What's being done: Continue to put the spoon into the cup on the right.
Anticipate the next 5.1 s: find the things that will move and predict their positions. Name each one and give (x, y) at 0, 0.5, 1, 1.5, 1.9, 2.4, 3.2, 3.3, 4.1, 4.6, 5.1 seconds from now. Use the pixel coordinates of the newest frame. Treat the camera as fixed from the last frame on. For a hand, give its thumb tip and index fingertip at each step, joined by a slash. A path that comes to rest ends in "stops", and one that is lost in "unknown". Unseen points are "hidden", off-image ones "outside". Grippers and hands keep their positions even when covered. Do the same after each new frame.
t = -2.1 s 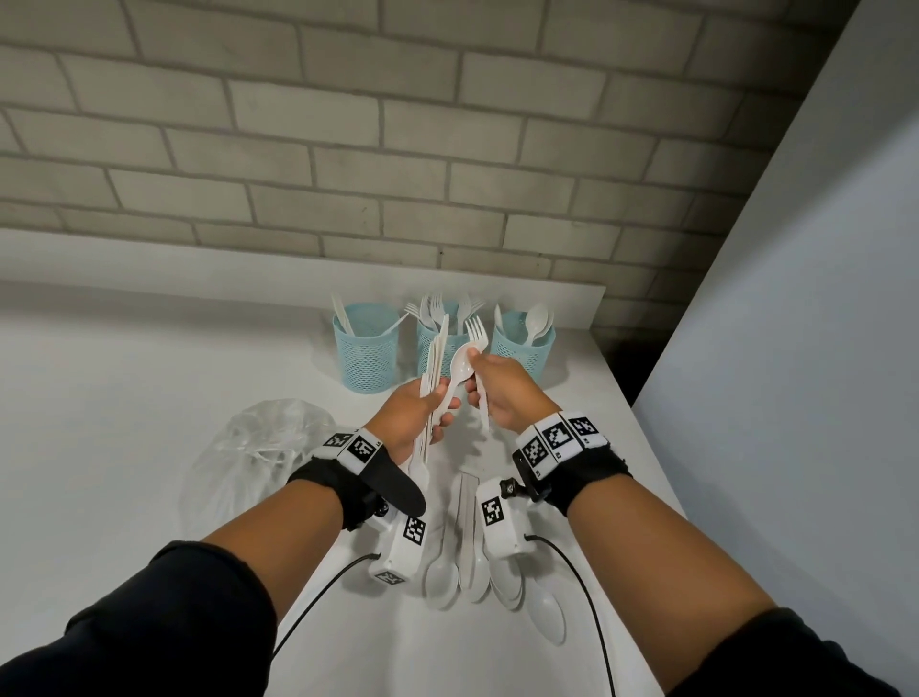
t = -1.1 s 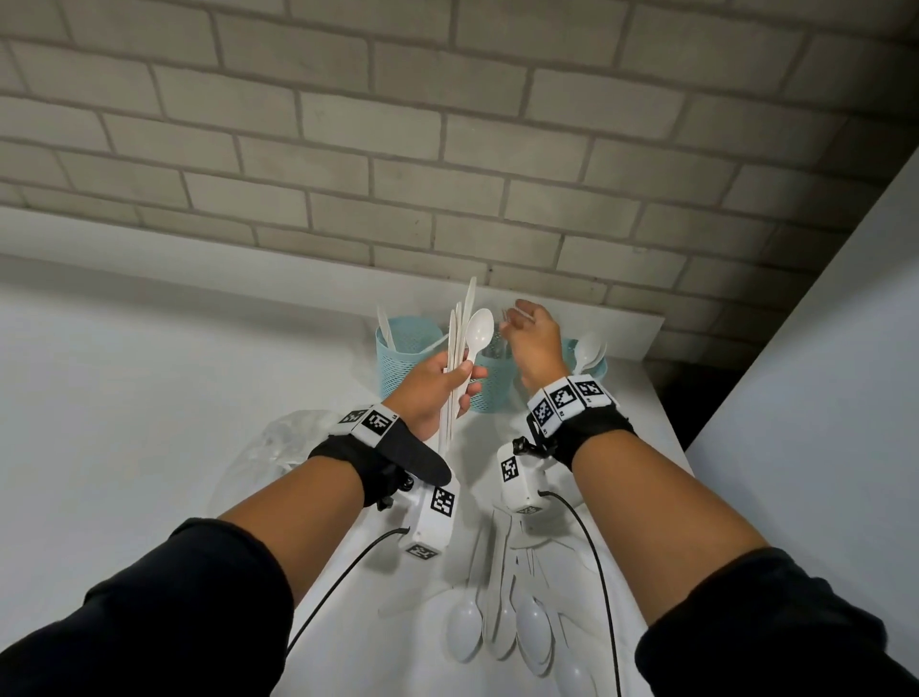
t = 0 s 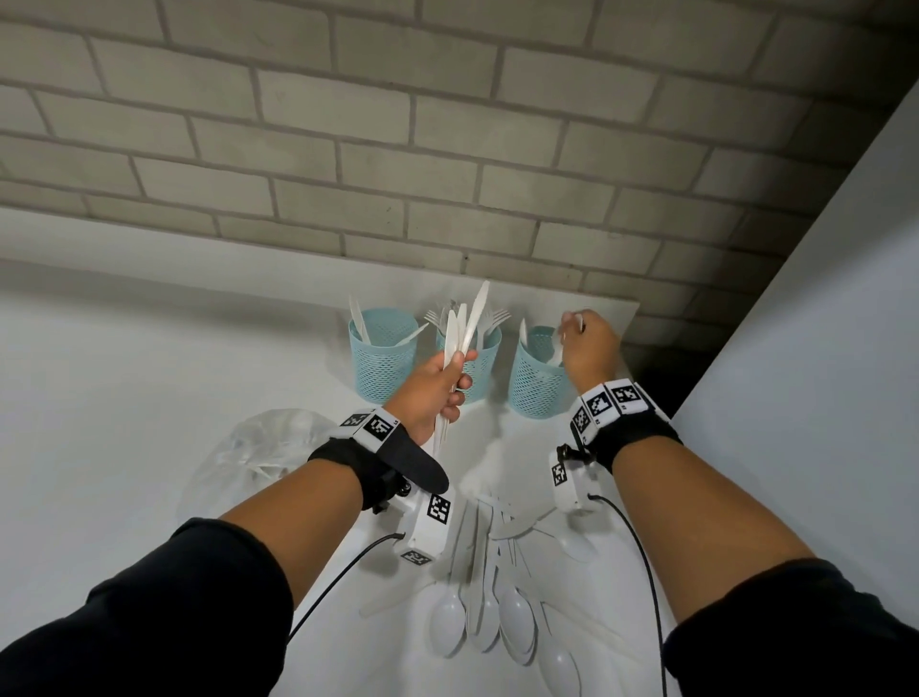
bunch of white plastic knives: (458, 352) (469, 357) (473, 370) (477, 362) (465, 385) (463, 376) (497, 326) (501, 319) (452, 258) (408, 329) (408, 329)
white plastic fork: hidden (452, 386) (445, 392) (429, 401) (427, 403) (408, 386) (412, 386) (423, 387) (381, 408) (373, 381) (403, 355)
left hand: (461, 351)/(477, 353) (470, 364)/(488, 363) (466, 373)/(485, 377) (453, 379)/(469, 378) (447, 366)/(463, 379) (434, 373)/(437, 364) (433, 354)/(445, 358) (440, 352)/(458, 364) (359, 320)/(386, 338) (307, 320)/(319, 313) (342, 323)/(340, 310)
right hand: (573, 314)/(566, 323) (474, 303)/(496, 269) (473, 324)/(486, 309) (492, 328)/(504, 312) (466, 357)/(503, 372) (477, 362)/(498, 375) (497, 349)/(496, 362) (483, 333)/(483, 347) (439, 252)/(430, 255) (382, 296)/(384, 280) (402, 336)/(404, 334)

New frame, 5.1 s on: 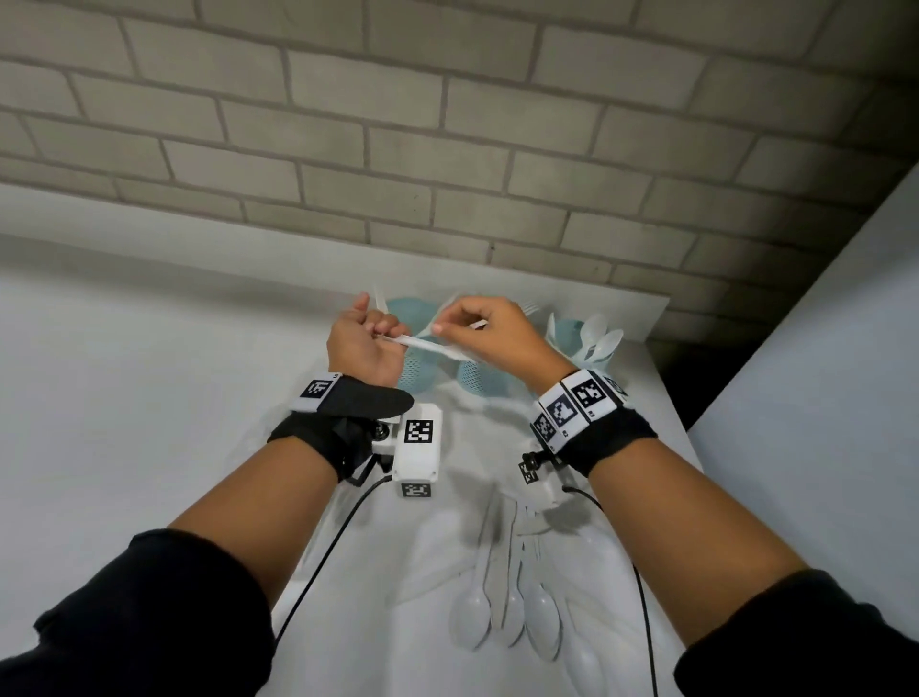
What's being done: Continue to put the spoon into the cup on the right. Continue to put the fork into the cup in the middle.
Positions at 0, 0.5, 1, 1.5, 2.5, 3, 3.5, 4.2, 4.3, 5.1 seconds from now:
white plastic fork: (431, 346) (546, 302) (483, 319) hidden hidden hidden hidden hidden hidden hidden
white plastic knife: hidden hidden hidden hidden hidden hidden (447, 385) (485, 369) (488, 371) (488, 344)
white plastic knife: hidden hidden hidden hidden hidden (536, 462) (509, 438) (501, 434) (506, 430) (515, 354)
white plastic spoon: hidden hidden hidden hidden hidden (517, 436) (507, 400) (497, 402) (495, 404) (456, 410)
left hand: (370, 313)/(369, 299) (477, 338)/(485, 340) (484, 446)/(461, 455) (535, 592)/(475, 491) (483, 503)/(472, 503) (446, 459)/(443, 465) (435, 415)/(440, 424) (478, 412)/(482, 415) (481, 415)/(482, 416) (454, 401)/(455, 404)
right hand: (431, 327)/(433, 325) (575, 280)/(585, 275) (515, 311)/(520, 287) (562, 545)/(552, 485) (500, 498)/(516, 491) (509, 434)/(510, 439) (501, 395)/(485, 394) (492, 393)/(477, 395) (497, 389)/(480, 397) (518, 301)/(491, 312)

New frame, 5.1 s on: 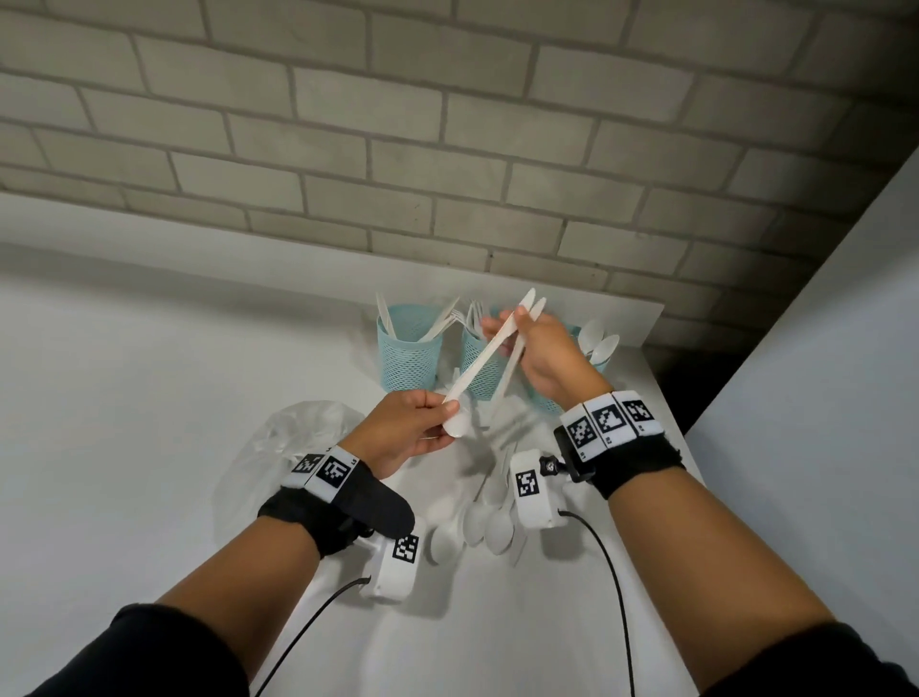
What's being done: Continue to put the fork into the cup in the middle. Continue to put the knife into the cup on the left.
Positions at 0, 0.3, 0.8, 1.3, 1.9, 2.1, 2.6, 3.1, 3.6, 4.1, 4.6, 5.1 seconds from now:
white plastic knife: (488, 349) (491, 257) (428, 326) (428, 326) (428, 326) (428, 326) (428, 326) hidden hidden hidden hidden hidden
white plastic knife: (514, 359) (494, 274) (435, 330) (435, 330) (435, 330) (435, 330) (435, 330) hidden hidden hidden hidden hidden
white plastic spoon: (458, 412) (425, 409) (426, 396) (470, 380) (620, 298) (591, 336) hidden hidden hidden hidden hidden hidden
white plastic spoon: hidden hidden hidden hidden (476, 415) (478, 420) (482, 431) (508, 413) (468, 468) (466, 463) (458, 433) (449, 400)
white plastic spoon: hidden hidden hidden hidden (493, 487) (493, 487) (493, 487) (493, 487) (498, 485) (516, 488) (521, 459) (491, 359)
white plastic spoon: hidden hidden hidden hidden (500, 522) (500, 522) (500, 522) (500, 522) (492, 510) (511, 503) (507, 471) (492, 403)
white plastic knife: hidden (522, 523) (522, 523) (522, 523) (522, 523) (522, 523) (522, 523) (522, 523) (522, 523) (511, 537) (511, 493) (511, 444)
left hand: (456, 404)/(457, 407) (429, 404)/(439, 395) (428, 402)/(437, 397) (458, 333)/(467, 358) (476, 402)/(475, 398) (462, 413)/(484, 394) (465, 423)/(479, 417) (510, 421)/(500, 405) (484, 492)/(458, 483) (478, 491)/(450, 480) (455, 474)/(431, 481) (466, 388)/(489, 399)
right hand: (517, 306)/(492, 317) (508, 242)/(514, 224) (421, 287)/(427, 262) (455, 325)/(454, 316) (610, 295)/(618, 290) (600, 320)/(605, 310) (529, 446)/(507, 437) (519, 498)/(496, 471) (538, 473)/(513, 467) (528, 513)/(518, 498) (540, 489)/(548, 486) (492, 399)/(485, 421)

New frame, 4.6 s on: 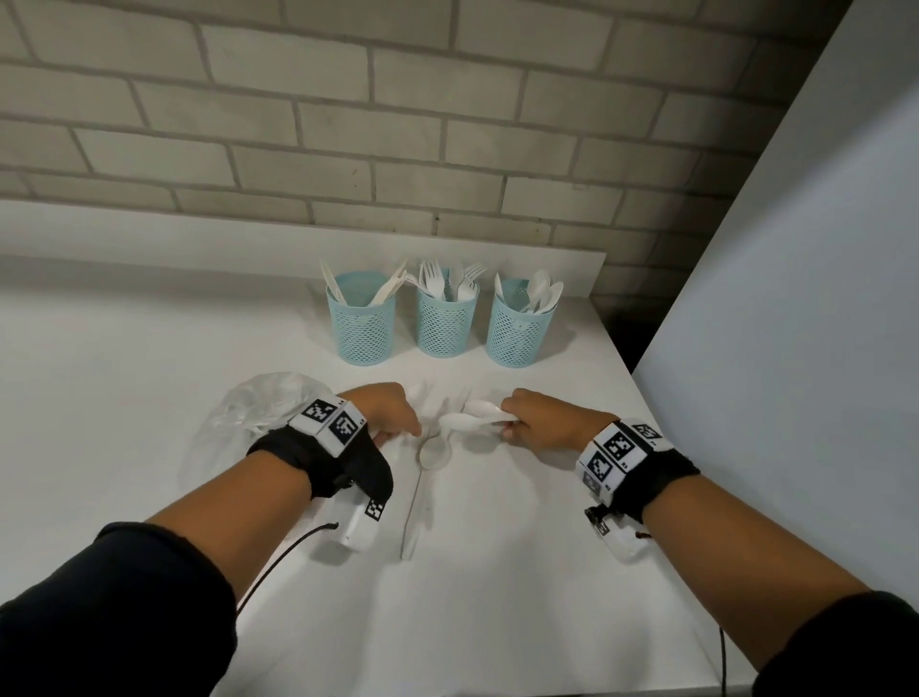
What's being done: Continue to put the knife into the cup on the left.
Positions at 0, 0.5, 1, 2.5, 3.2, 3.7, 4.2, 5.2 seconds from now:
white plastic spoon: (418, 389) (405, 358) (404, 354) (416, 339) (428, 330) (413, 341) (404, 349) (462, 300)
white plastic spoon: (484, 411) (444, 318) (416, 337) (526, 283) (536, 292) hidden hidden hidden
white plastic spoon: (471, 423) (448, 357) hidden (432, 345) (446, 360) (434, 367) (442, 335) (454, 325)
white plastic knife: (475, 439) (469, 392) (458, 407) (444, 344) (456, 340) (432, 372) (428, 377) (437, 350)
left hand: (419, 427)/(396, 435) (421, 345)/(444, 353) (439, 347)/(454, 361) (450, 323)/(463, 330) (460, 341)/(479, 332) (453, 338)/(464, 343) (445, 361)/(449, 353) (448, 351)/(456, 332)
right hand: (502, 433)/(509, 430) (447, 352)/(441, 372) (422, 371)/(426, 385) (511, 259)/(509, 268) (531, 271)/(530, 251) (447, 319)/(458, 323) (474, 322)/(473, 331) (453, 321)/(452, 328)

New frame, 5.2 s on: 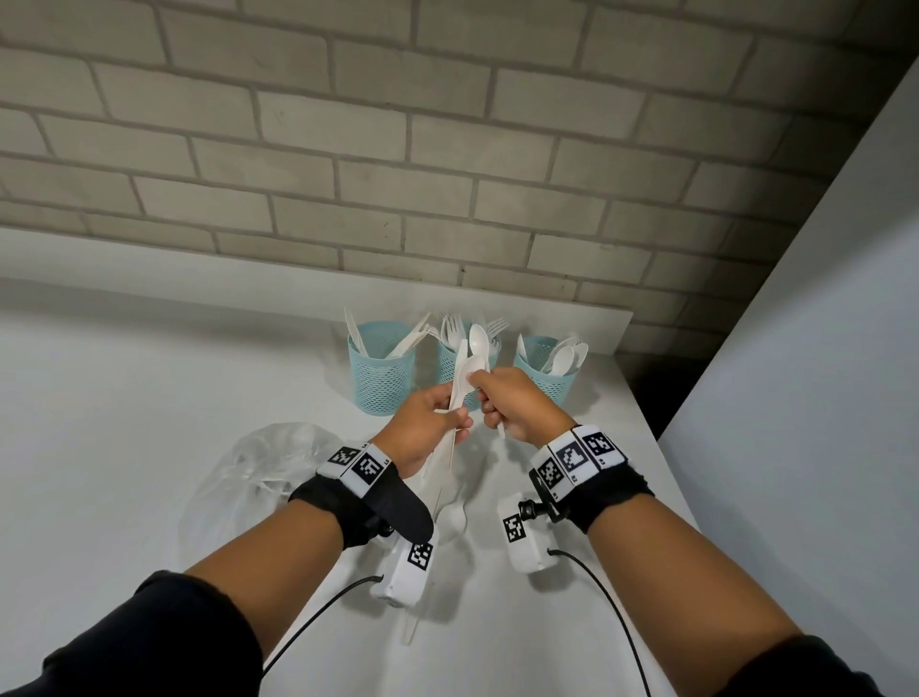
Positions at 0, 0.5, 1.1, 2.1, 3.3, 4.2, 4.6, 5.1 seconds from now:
white plastic spoon: (482, 359) (521, 356) (508, 361) (573, 322) hidden hidden hidden hidden
white plastic spoon: (472, 382) (501, 378) (501, 386) (560, 341) hidden hidden hidden hidden
white plastic knife: (454, 407) (451, 402) (425, 384) (422, 368) (440, 291) (408, 336) hidden hidden
white plastic spoon: (457, 509) (457, 509) (457, 509) (457, 509) (457, 509) (455, 511) (457, 495) (475, 432)
white plastic knife: (412, 618) (412, 618) (412, 618) (412, 618) (412, 618) (404, 573) (403, 576) (446, 489)
left hand: (465, 412)/(474, 391) (455, 397)/(466, 387) (435, 381)/(436, 377) (427, 355)/(436, 354) (433, 437)/(433, 438) (430, 552)/(402, 553) (420, 543)/(403, 550) (456, 477)/(447, 444)
right hand: (472, 379)/(471, 388) (505, 364)/(499, 356) (498, 368)/(487, 390) (558, 319)/(572, 297) (470, 258)/(471, 256) (470, 478)/(450, 467) (481, 495)/(479, 485) (485, 472)/(469, 445)

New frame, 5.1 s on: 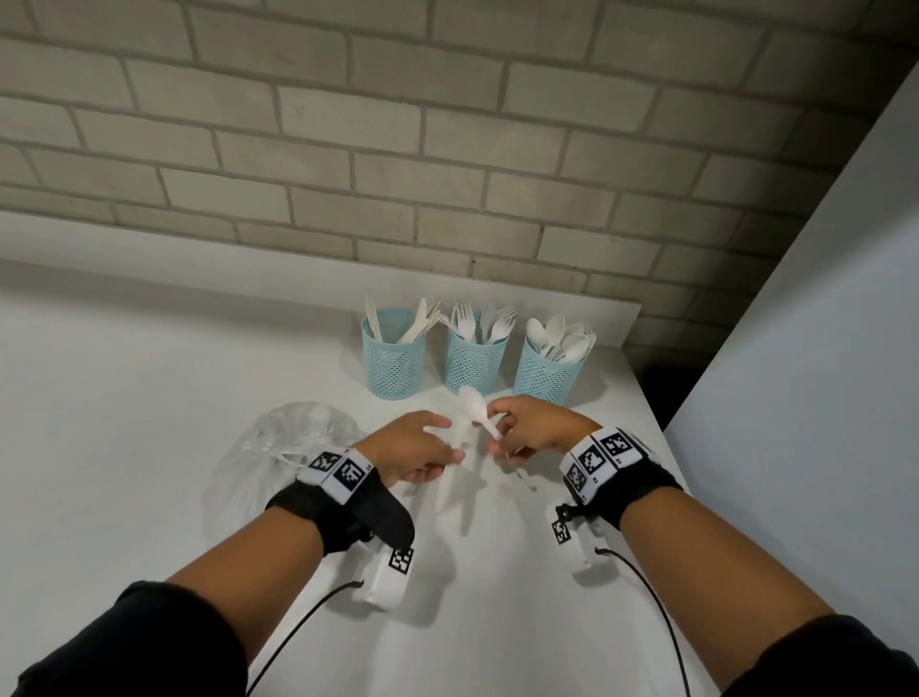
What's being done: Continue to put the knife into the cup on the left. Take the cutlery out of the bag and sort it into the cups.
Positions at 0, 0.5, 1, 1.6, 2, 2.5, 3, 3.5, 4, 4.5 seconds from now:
clear plastic bag of cutlery: (279, 463) (279, 463) (279, 463) (279, 463) (279, 463) (290, 490) (307, 468) (471, 442) (492, 460) (491, 462)
white plastic spoon: (482, 415) (545, 298) (561, 338) hidden hidden hidden hidden hidden hidden hidden
white plastic knife: (454, 463) (428, 317) (378, 263) (409, 320) stops
left hand: (463, 456)/(455, 426) (433, 300)/(437, 310) (373, 245)/(376, 245) (387, 330)/(389, 317) (343, 378)/(317, 358) (303, 475)/(257, 434) (318, 428)/(301, 429) (474, 400)/(472, 376) (491, 421)/(491, 406) (487, 418)/(481, 418)
right hand: (491, 454)/(477, 428) (543, 293)/(540, 285) (579, 316)/(580, 293) (554, 332)/(554, 311) (512, 334)/(514, 300) (326, 455)/(302, 405) (342, 416)/(335, 416) (485, 420)/(510, 416) (492, 412)/(490, 395) (504, 440)/(507, 401)

